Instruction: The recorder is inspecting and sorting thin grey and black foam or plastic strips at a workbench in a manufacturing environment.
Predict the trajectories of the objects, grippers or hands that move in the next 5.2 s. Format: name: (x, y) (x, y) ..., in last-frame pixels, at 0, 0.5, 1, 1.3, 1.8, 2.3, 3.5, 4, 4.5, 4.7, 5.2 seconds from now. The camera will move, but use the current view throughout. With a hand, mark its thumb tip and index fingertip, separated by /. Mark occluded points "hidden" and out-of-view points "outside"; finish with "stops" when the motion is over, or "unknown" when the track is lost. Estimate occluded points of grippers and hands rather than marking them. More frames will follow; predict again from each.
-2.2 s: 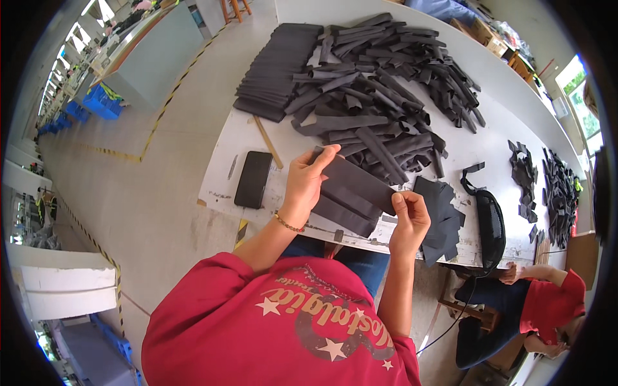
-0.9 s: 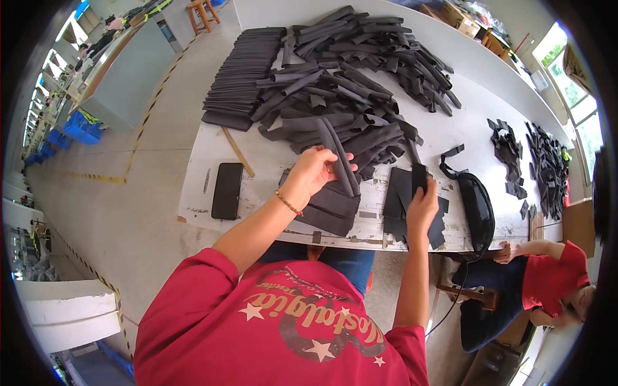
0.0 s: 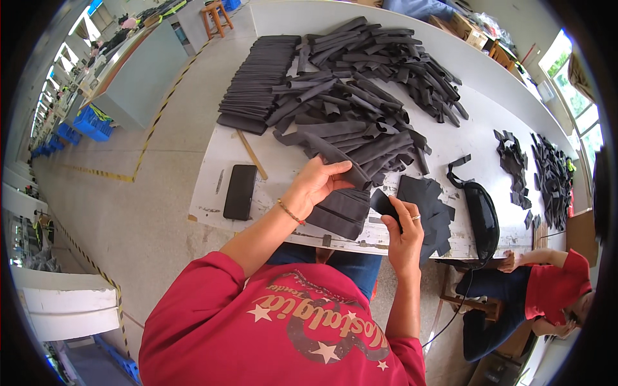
dark grey fabric sleeve: (335, 159) (345, 162) (334, 152) (332, 144) (322, 148) (331, 157) (317, 157) (327, 163) (324, 185) (326, 214) (328, 220)
flat black insert strip: (386, 206) (375, 195) (377, 195) (362, 204) (361, 194) (368, 206) hidden hidden hidden hidden hidden
left hand: (349, 160)/(349, 160) (352, 163)/(352, 158) (359, 173)/(346, 148) (362, 166)/(370, 175) (355, 164)/(365, 172) (341, 148)/(355, 150) (337, 164)/(354, 168) (330, 154)/(348, 149) (299, 160)/(306, 160) (302, 193)/(296, 195) (318, 141)/(316, 137)
right hand: (387, 216)/(392, 198) (381, 205)/(383, 191) (372, 204)/(384, 184) (356, 213)/(368, 200) (356, 207)/(361, 200) (362, 216)/(367, 211) (347, 203)/(355, 201) (368, 193)/(367, 196) (365, 206)/(366, 202) (359, 225)/(365, 220) (396, 214)/(400, 214)

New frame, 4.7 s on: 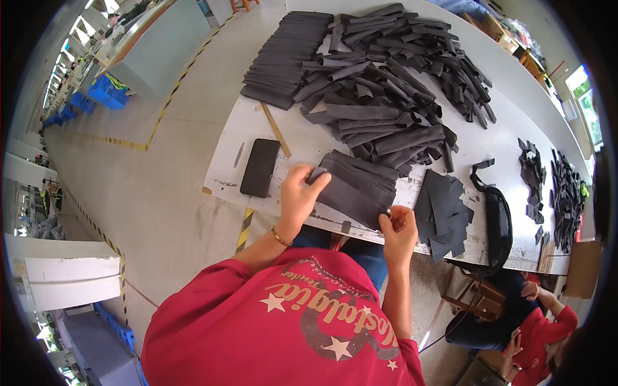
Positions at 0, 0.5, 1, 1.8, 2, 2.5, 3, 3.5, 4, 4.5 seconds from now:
dark grey fabric sleeve: hidden hidden (353, 86) (364, 113) (366, 118) (373, 130) (373, 132) (366, 137) (365, 138) (361, 130)
flat black insert strip: hidden hidden (431, 193) (417, 186) (407, 188) (401, 170) (413, 176) (395, 197) hidden hidden
left hand: (328, 175)/(320, 176) (350, 123)/(348, 119) (349, 92)/(346, 90) (367, 122)/(370, 117) (374, 124)/(375, 122) (383, 135)/(382, 133) (397, 148)/(390, 142) (406, 161)/(415, 164) (395, 155)/(407, 159) (395, 156)/(407, 160)
right hand: (382, 215)/(389, 211) (418, 209)/(423, 209) (429, 200)/(431, 200) (407, 198)/(421, 192) (401, 201)/(416, 182) (409, 186)/(414, 172) (413, 184)/(419, 170) (387, 197)/(398, 185) (385, 195)/(394, 190) (387, 189)/(392, 186)

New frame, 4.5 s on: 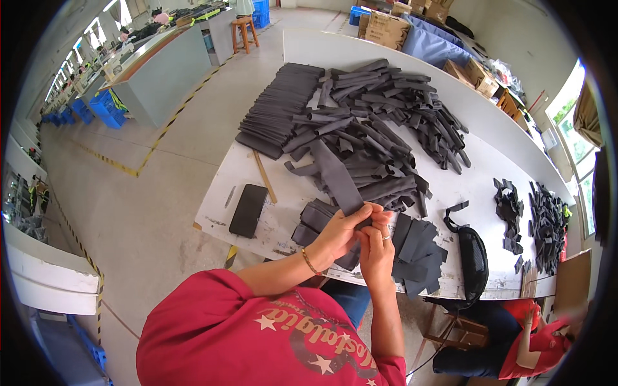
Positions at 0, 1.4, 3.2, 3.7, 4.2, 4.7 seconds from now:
dark grey fabric sleeve: (340, 181) (338, 192) (342, 227) (337, 243) (337, 250) (337, 250)
left hand: (368, 204)/(379, 207) (346, 190)/(363, 191) (324, 207)/(320, 205) (337, 235)/(340, 229) (347, 212)/(351, 224) (355, 217)/(357, 208)
right hand: (361, 233)/(366, 230) (352, 228)/(360, 223) (375, 246)/(380, 246) (371, 236)/(376, 230) (371, 228)/(375, 225) (400, 275)/(407, 264)

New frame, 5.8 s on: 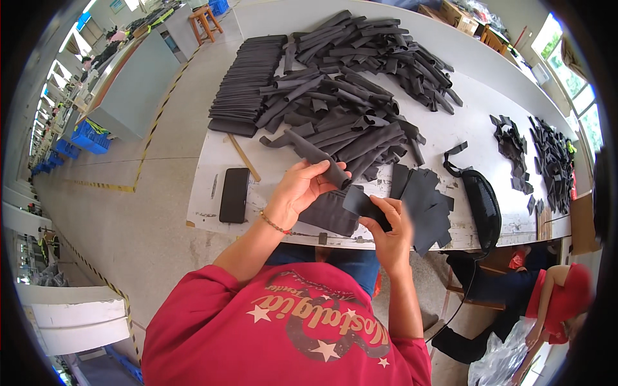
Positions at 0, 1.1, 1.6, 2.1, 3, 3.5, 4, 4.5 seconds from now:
dark grey fabric sleeve: (318, 158) (317, 164) (314, 164) (318, 162) (312, 165) (317, 165) (330, 182) (322, 221)
flat black insert strip: (366, 207) (363, 209) (358, 195) hidden hidden hidden hidden hidden
left hand: (326, 160)/(331, 157) (350, 173)/(363, 173) (342, 167)/(358, 168) (350, 174)/(365, 176) (331, 168)/(352, 166) (328, 161)/(351, 154) (294, 155)/(309, 156) (299, 204)/(289, 202)
right hand: (363, 221)/(374, 200) (351, 213)/(363, 199) (353, 214)/(362, 206) (353, 207)/(358, 203) (351, 206)/(358, 203) (363, 194)/(363, 188) (365, 199)/(367, 199) (345, 227)/(360, 226)

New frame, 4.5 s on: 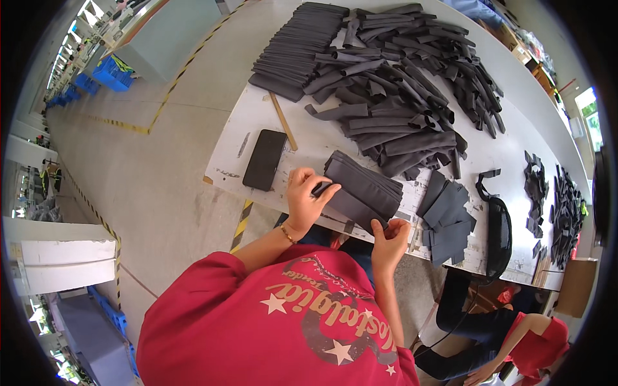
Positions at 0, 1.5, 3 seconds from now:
dark grey fabric sleeve: hidden (327, 91) (389, 140)
flat black insert strip: hidden (452, 204) (426, 193)
left hand: (336, 186)/(326, 181) (325, 98)/(328, 100) (401, 147)/(401, 134)
right hand: (374, 221)/(389, 223) (447, 210)/(466, 198) (424, 202)/(430, 185)

